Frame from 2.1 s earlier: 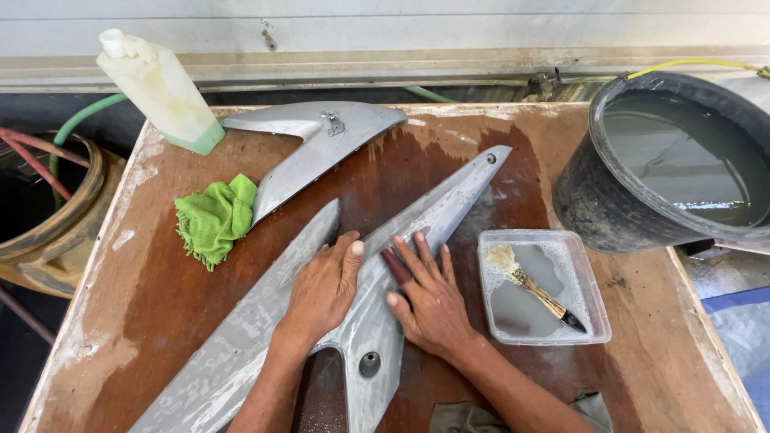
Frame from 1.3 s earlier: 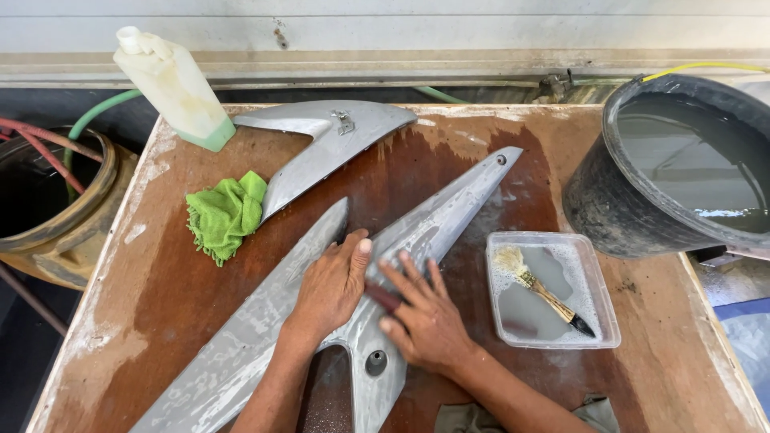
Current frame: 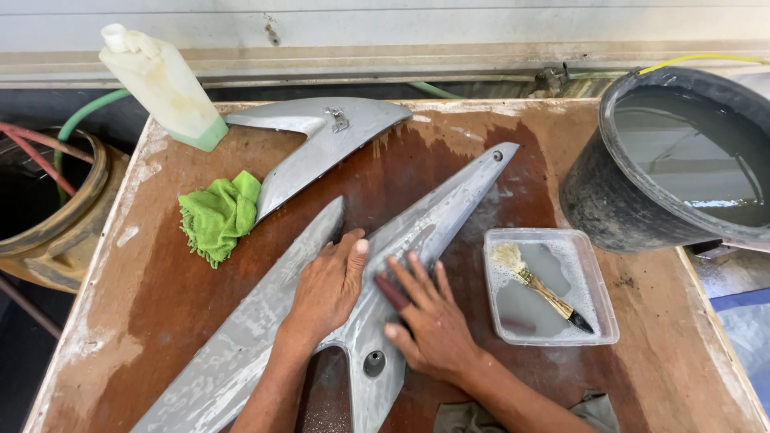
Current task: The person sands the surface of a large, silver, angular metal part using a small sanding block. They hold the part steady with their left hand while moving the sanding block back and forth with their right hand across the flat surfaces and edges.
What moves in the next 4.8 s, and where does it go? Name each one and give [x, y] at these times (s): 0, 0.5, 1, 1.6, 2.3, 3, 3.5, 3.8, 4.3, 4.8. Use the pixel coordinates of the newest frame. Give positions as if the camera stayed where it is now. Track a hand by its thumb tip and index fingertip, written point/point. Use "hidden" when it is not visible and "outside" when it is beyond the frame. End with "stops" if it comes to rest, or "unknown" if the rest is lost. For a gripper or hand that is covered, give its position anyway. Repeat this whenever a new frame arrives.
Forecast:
small maroon sanding block: [392, 292] [385, 302] [384, 298] [376, 297] [399, 262] [399, 265] [407, 256] [407, 250] [424, 238] [412, 252]
left hand: [363, 248]/[360, 236] [362, 247]/[359, 237] [360, 243]/[363, 234] [354, 242]/[361, 238] [351, 239]/[361, 240] [355, 242]/[364, 245] [356, 241]/[362, 235] [358, 240]/[364, 235] [370, 255]/[363, 237] [379, 274]/[361, 239]
right hand: [390, 324]/[381, 277] [382, 332]/[372, 291] [384, 329]/[371, 288] [378, 323]/[361, 285] [395, 284]/[391, 254] [396, 288]/[389, 252] [403, 280]/[395, 245] [407, 271]/[397, 239] [418, 262]/[416, 227] [407, 274]/[402, 238]

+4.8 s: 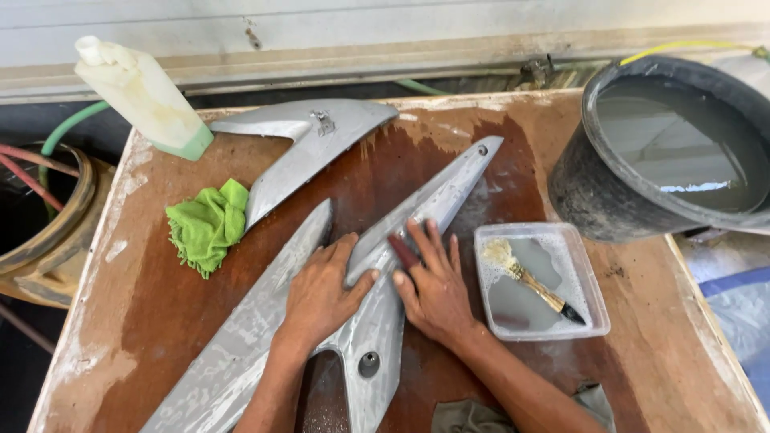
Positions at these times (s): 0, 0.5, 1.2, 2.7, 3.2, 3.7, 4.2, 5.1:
small maroon sanding block: [403, 250] [399, 265] [415, 244] [383, 283] [378, 283] [387, 276] [390, 278] [381, 293]
left hand: [371, 275]/[352, 240] [371, 273]/[353, 242] [368, 272]/[351, 240] [349, 262]/[355, 240] [348, 264]/[350, 240] [351, 262]/[349, 240] [353, 262]/[350, 241] [356, 252]/[349, 241]
right hand: [399, 273]/[392, 238] [399, 287]/[388, 255] [411, 265]/[405, 232] [380, 307]/[368, 273] [375, 306]/[367, 276] [387, 297]/[378, 269] [388, 302]/[381, 273] [379, 317]/[373, 286]

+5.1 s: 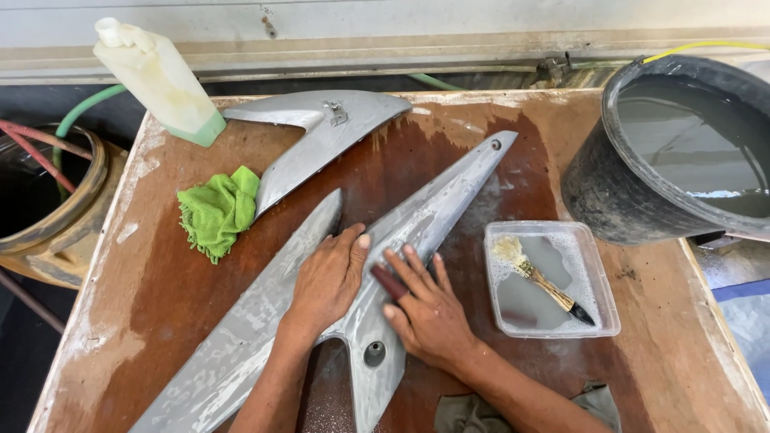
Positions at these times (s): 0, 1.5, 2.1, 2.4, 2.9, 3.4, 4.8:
large silver angular panel: [368, 292] [367, 289] [370, 290] [375, 286] [352, 284] [345, 275] [354, 255]
small maroon sanding block: [389, 283] [390, 281] [400, 264] [428, 244] [425, 241] [420, 247] [419, 263]
left hand: [366, 241]/[358, 230] [363, 232]/[366, 224] [364, 234]/[365, 226] [377, 251]/[366, 220] [351, 361]/[332, 347] [326, 365]/[311, 328] [328, 356]/[306, 287]
right hand: [386, 306]/[380, 276] [387, 309]/[378, 267] [395, 290]/[389, 250] [416, 270]/[419, 242] [419, 273]/[426, 272] [436, 281]/[417, 241] [415, 286]/[415, 276]

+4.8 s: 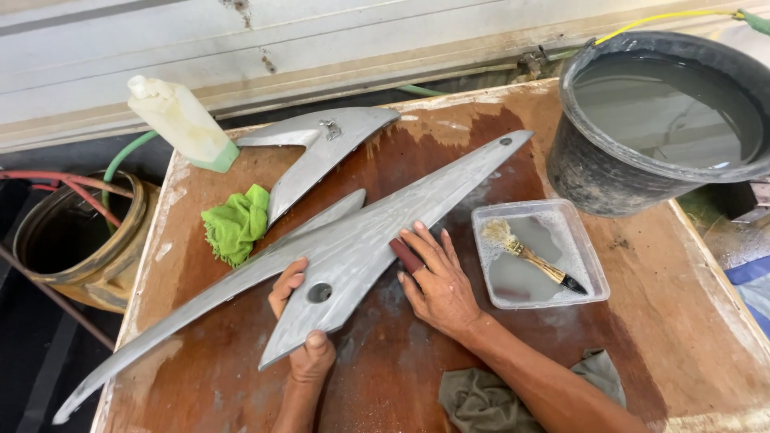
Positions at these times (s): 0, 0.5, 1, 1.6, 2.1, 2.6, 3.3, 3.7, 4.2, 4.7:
small maroon sanding block: [407, 255] [395, 273] [372, 305] [380, 293] [366, 319] [385, 289] [378, 298] [377, 301] [373, 307] [371, 307]
right hand: [404, 276]/[404, 267] [388, 294]/[384, 273] [370, 322]/[358, 298] [378, 308]/[369, 290] [361, 336]/[356, 322] [381, 302]/[380, 301] [376, 316]/[369, 302] [377, 319]/[366, 300] [372, 320]/[363, 306] [370, 325]/[360, 307]

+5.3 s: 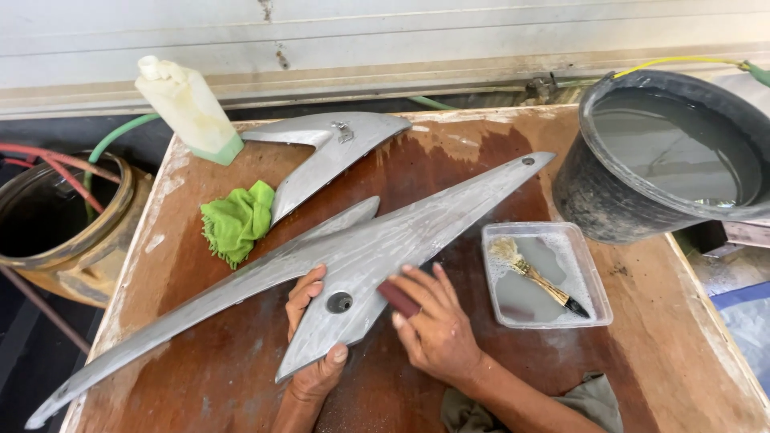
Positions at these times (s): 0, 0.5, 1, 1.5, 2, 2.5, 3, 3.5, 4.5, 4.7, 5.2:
small maroon sanding block: [398, 298] [437, 252] [438, 255] [424, 265] [439, 249] [428, 257] [421, 269] [426, 263] [412, 275] stops
right hand: [396, 314]/[390, 310] [437, 267]/[440, 274] [435, 274]/[433, 279] [420, 284]/[408, 261] [436, 271]/[428, 245] [425, 277]/[412, 257] [418, 288]/[409, 275] [424, 280]/[414, 260] [412, 296]/[398, 285] [414, 291]/[404, 270] [411, 292]/[403, 272]

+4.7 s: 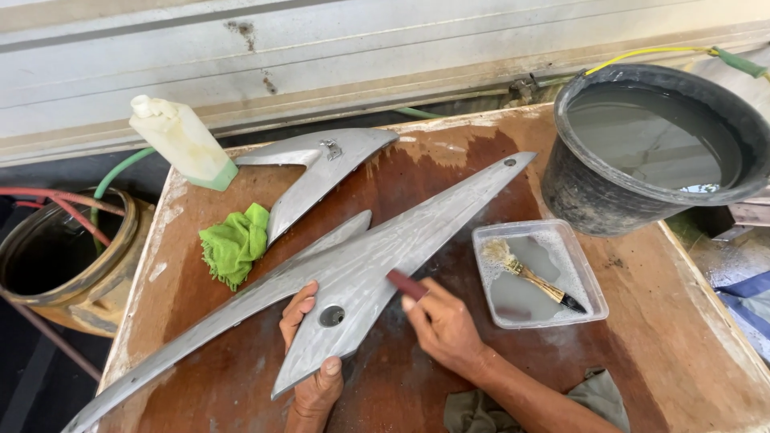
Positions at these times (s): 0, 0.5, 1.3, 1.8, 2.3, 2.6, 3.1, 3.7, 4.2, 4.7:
small maroon sanding block: [407, 285] [405, 286] [403, 289] [372, 350] [407, 282] [424, 262] [436, 249] [426, 257] [421, 265] [432, 255]
right hand: [405, 303]/[394, 283] [402, 305]/[394, 285] [401, 310]/[402, 324] [378, 368]/[356, 354] [407, 299]/[395, 281] [420, 281]/[411, 267] [429, 270]/[423, 250] [424, 277]/[416, 249] [418, 287]/[407, 261] [427, 273]/[422, 253]

